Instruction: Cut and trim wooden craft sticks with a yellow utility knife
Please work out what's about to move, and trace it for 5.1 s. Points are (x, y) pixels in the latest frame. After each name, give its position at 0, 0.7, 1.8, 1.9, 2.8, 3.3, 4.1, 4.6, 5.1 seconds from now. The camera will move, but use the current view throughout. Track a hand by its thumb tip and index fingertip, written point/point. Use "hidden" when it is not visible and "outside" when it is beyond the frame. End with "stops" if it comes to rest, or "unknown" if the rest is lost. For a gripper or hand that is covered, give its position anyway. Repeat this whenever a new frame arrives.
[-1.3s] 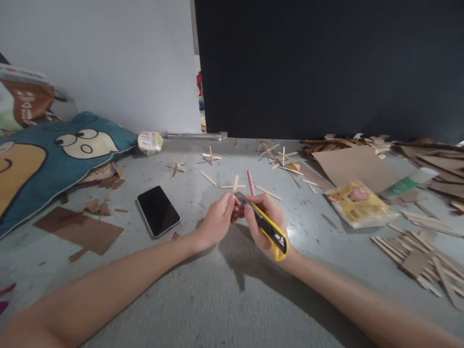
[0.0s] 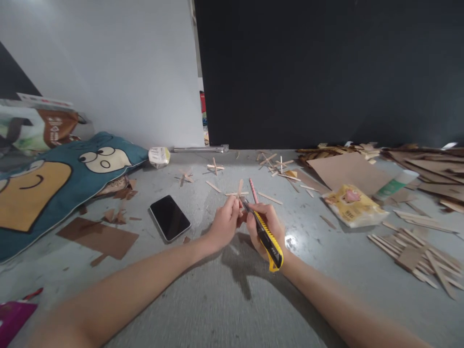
yellow and black utility knife: (265, 237) (268, 230) (268, 234) (268, 235) (260, 236) (261, 235) (265, 237) (265, 237) (272, 227)
left hand: (241, 199)/(238, 213) (243, 199)/(239, 214) (242, 201)/(241, 213) (241, 203)/(240, 215) (241, 218)/(237, 220) (240, 218)/(237, 220) (238, 202)/(239, 214) stops

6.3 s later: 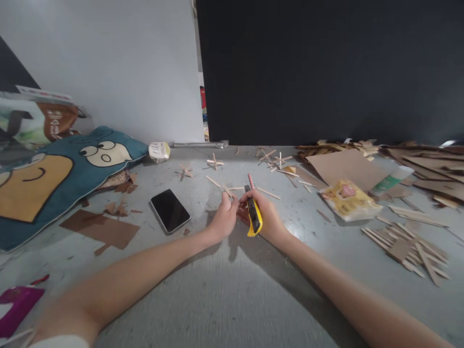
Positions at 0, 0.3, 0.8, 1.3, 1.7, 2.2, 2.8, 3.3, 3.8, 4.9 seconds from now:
yellow and black utility knife: (254, 215) (261, 210) (276, 233) (294, 192) (289, 196) (298, 201) (309, 200) (315, 192) (296, 188) (281, 199)
wooden craft stick: (231, 195) (235, 196) (252, 228) (253, 224) (251, 227) (251, 224) (258, 235) (260, 237) (255, 233) (256, 232)
left hand: (237, 198)/(232, 201) (243, 200)/(238, 200) (250, 240)/(253, 240) (252, 230)/(256, 226) (254, 229)/(249, 221) (254, 255)/(249, 236) (257, 253)/(261, 229) (262, 251)/(268, 235) (265, 247)/(255, 217) (261, 246)/(251, 215)
right hand: (237, 209)/(243, 205) (246, 212)/(254, 205) (277, 229)/(267, 231) (278, 195)/(272, 202) (273, 199)/(274, 200) (281, 202)/(282, 206) (291, 200)/(289, 201) (297, 192)/(294, 196) (280, 176)/(298, 195) (262, 195)/(279, 211)

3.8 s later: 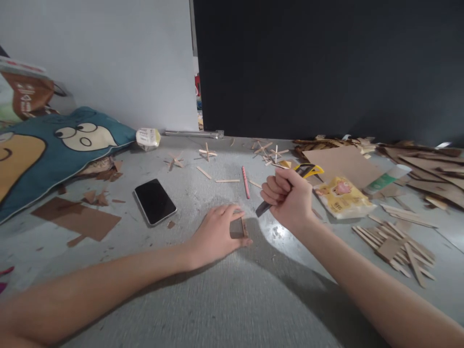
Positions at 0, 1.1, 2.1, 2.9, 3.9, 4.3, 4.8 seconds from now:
yellow and black utility knife: (289, 184) (272, 194) (271, 197) (267, 193) (278, 196) (275, 199) (277, 211)
right hand: (273, 170)/(291, 191) (252, 189)/(269, 207) (248, 196)/(268, 212) (252, 188)/(268, 199) (260, 189)/(275, 206) (254, 193)/(271, 212) (251, 202)/(268, 225)

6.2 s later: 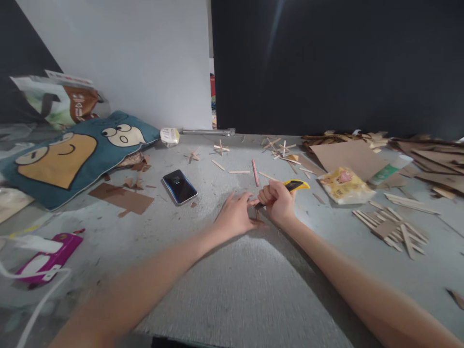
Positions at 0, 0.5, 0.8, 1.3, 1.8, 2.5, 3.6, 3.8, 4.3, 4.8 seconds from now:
yellow and black utility knife: (286, 189) (286, 190) (287, 192) (286, 190) (287, 190) (287, 190) (304, 201) (306, 196) (292, 207) (291, 208)
left hand: (267, 227)/(259, 199) (269, 222)/(259, 193) (269, 223)/(256, 193) (268, 222)/(259, 194) (269, 221)/(257, 198) (270, 218)/(255, 198) (265, 215)/(260, 201) (263, 217)/(257, 195) (257, 217)/(257, 206) (257, 217)/(257, 206)
right hand: (266, 181)/(280, 200) (266, 181)/(280, 200) (266, 181)/(280, 201) (267, 180)/(280, 200) (267, 180)/(280, 200) (268, 180)/(280, 199) (277, 197)/(279, 208) (276, 188)/(270, 199) (265, 197)/(261, 206) (264, 198)/(259, 208)

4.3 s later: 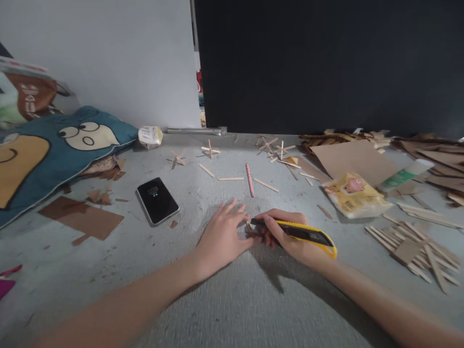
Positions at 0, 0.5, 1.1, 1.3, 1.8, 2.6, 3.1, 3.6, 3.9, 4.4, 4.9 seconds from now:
yellow and black utility knife: (297, 232) (295, 233) (290, 227) (290, 219) (289, 211) (293, 230) (292, 231) (292, 241) (291, 240) (288, 223) (287, 212)
right hand: (262, 217)/(257, 227) (261, 219)/(256, 230) (256, 219)/(258, 232) (257, 213)/(258, 226) (260, 215)/(258, 218) (259, 217)/(258, 229) (259, 219)/(256, 231) (260, 223)/(255, 232) (259, 223)/(255, 233) (255, 215)/(259, 229) (261, 211)/(257, 217)

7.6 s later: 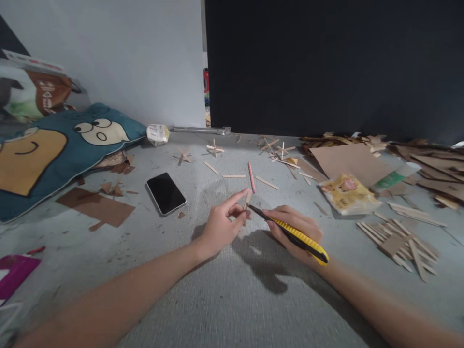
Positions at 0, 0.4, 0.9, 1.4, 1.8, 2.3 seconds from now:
yellow and black utility knife: (291, 233) (290, 234) (287, 235) (281, 239) (285, 239) (266, 239)
wooden craft stick: (246, 202) (246, 202) (247, 202) (246, 201) (247, 200) (255, 206)
left hand: (250, 213)/(249, 191) (246, 210)/(249, 199) (246, 209)/(250, 205) (245, 202)/(249, 206) (244, 201)/(248, 204) (252, 209)/(255, 206)
right hand: (270, 223)/(261, 216) (270, 224)/(259, 216) (268, 225)/(256, 216) (265, 226)/(252, 215) (269, 225)/(258, 214) (258, 217)/(253, 215)

